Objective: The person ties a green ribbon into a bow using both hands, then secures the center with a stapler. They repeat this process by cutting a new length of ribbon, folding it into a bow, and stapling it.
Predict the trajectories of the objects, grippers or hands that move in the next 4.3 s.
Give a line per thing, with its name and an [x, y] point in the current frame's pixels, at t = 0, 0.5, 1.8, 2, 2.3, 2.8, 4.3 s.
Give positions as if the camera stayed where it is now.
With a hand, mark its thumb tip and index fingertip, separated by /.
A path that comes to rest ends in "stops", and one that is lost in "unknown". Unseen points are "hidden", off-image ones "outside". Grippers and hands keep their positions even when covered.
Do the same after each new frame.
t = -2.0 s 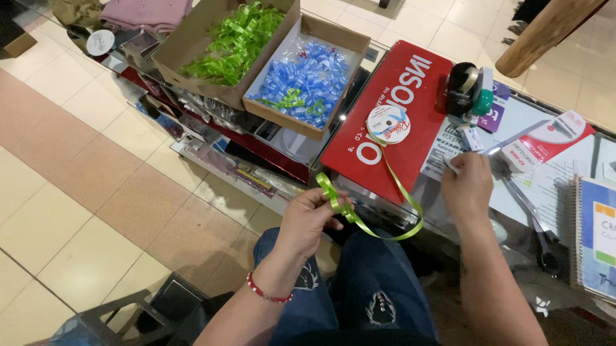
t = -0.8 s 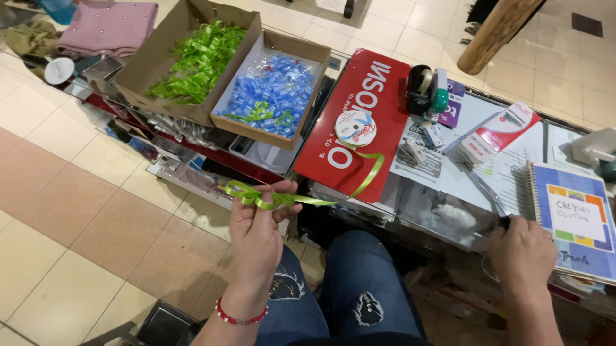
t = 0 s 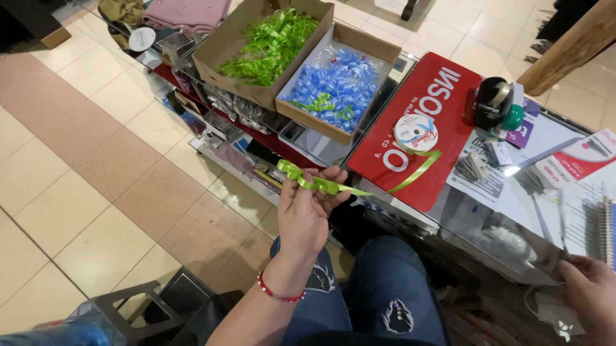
black-handled scissors: [561, 245] [426, 248] [351, 239] [352, 238] [352, 236] [359, 233] [555, 244]
length of green ribbon: hidden hidden hidden hidden hidden [446, 170] [462, 167]
left hand: [309, 174]/[319, 172] [306, 173]/[313, 172] [306, 178]/[315, 177] [307, 178]/[318, 178] [309, 179]/[320, 180] [308, 178]/[315, 177] [450, 176]/[441, 191]
right hand: [560, 263]/[550, 259] [435, 298]/[424, 257] [369, 269]/[354, 250] [369, 266]/[352, 249] [367, 262]/[352, 246] [374, 267]/[362, 246] [529, 249]/[533, 233]

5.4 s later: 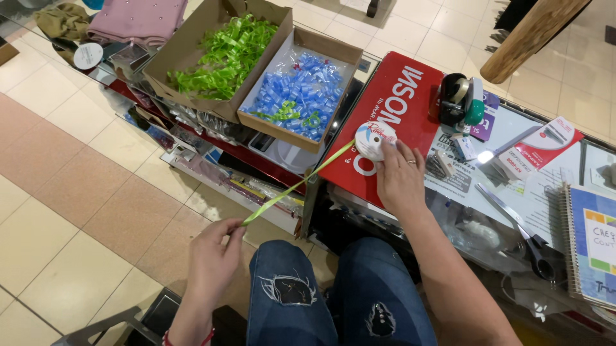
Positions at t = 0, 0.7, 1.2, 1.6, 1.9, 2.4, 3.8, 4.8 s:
length of green ribbon: [284, 194] [254, 202] [235, 215] [211, 228] [190, 246] [216, 259] [299, 234] [320, 252]
left hand: [241, 230]/[247, 222] [180, 244]/[183, 234] [156, 253]/[150, 252] [118, 273]/[108, 281] [71, 296]/[72, 296] [94, 311]/[110, 304] [311, 238]/[318, 236] [314, 253]/[326, 240]
right hand: [379, 163]/[383, 143] [376, 163]/[382, 145] [379, 160]/[391, 142] [379, 161]/[389, 142] [380, 161]/[392, 140] [381, 162]/[393, 142] [310, 265]/[309, 271] [329, 249]/[325, 257]

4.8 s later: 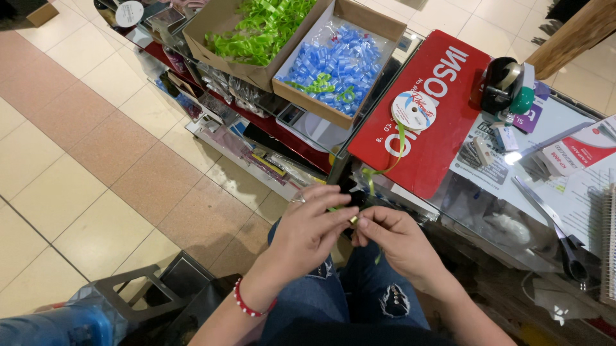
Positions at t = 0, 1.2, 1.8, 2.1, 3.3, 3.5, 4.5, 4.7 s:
length of green ribbon: [354, 217] [354, 223] [368, 216] [362, 222] [346, 224] [347, 224] [350, 221] [344, 214]
left hand: [344, 221]/[358, 208] [339, 204]/[346, 197] [354, 217]/[359, 214] [358, 221]/[358, 219] [350, 218]/[353, 218] [351, 217]/[353, 218] [352, 216]/[351, 209] [348, 210]/[350, 204]
right hand: [358, 219]/[352, 228] [360, 241]/[357, 243] [368, 227]/[370, 220] [357, 228]/[362, 225] [364, 223]/[356, 217] [365, 218]/[362, 212] [363, 209]/[358, 213] [358, 215]/[355, 216]

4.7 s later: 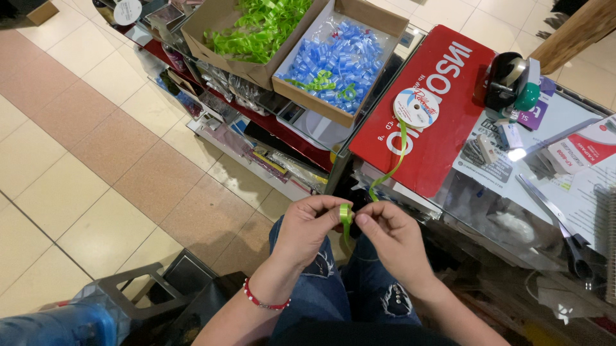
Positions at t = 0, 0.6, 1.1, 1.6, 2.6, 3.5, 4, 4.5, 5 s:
length of green ribbon: [346, 213] [348, 217] [341, 208] [338, 209] [350, 218] [350, 212] [355, 211] [361, 214] [362, 212]
left hand: [350, 209]/[351, 203] [352, 212]/[356, 208] [344, 199]/[345, 195] [341, 196]/[343, 195] [356, 218]/[353, 213] [350, 209]/[348, 204] [355, 206]/[354, 199] [356, 209]/[353, 202] [360, 207]/[358, 199]
right hand: [360, 214]/[357, 215] [358, 215]/[355, 220] [346, 223]/[346, 220] [360, 210]/[356, 209] [358, 197]/[356, 200] [361, 209]/[361, 206] [358, 209]/[358, 207] [357, 210]/[359, 211] [359, 209]/[362, 205]

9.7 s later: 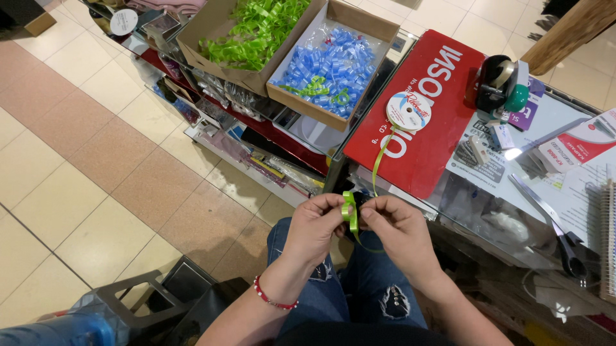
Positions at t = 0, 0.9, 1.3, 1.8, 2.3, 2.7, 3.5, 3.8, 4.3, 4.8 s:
length of green ribbon: [349, 210] [329, 198] [312, 192] [310, 191] [318, 195] [337, 210] [341, 209] [342, 207] [337, 203] [342, 203]
left hand: [354, 208]/[350, 205] [332, 190]/[332, 190] [312, 184]/[312, 187] [311, 184]/[310, 188] [320, 190]/[319, 190] [347, 204]/[343, 207] [349, 203]/[347, 203] [348, 202]/[346, 201] [344, 199]/[340, 196] [348, 200]/[344, 194]
right hand: [361, 209]/[358, 208] [345, 219]/[347, 208] [334, 236]/[339, 239] [335, 236]/[335, 232] [339, 234]/[341, 229] [346, 196]/[347, 194] [348, 194]/[347, 198] [348, 192]/[348, 197] [352, 198]/[351, 201] [349, 201]/[349, 204]

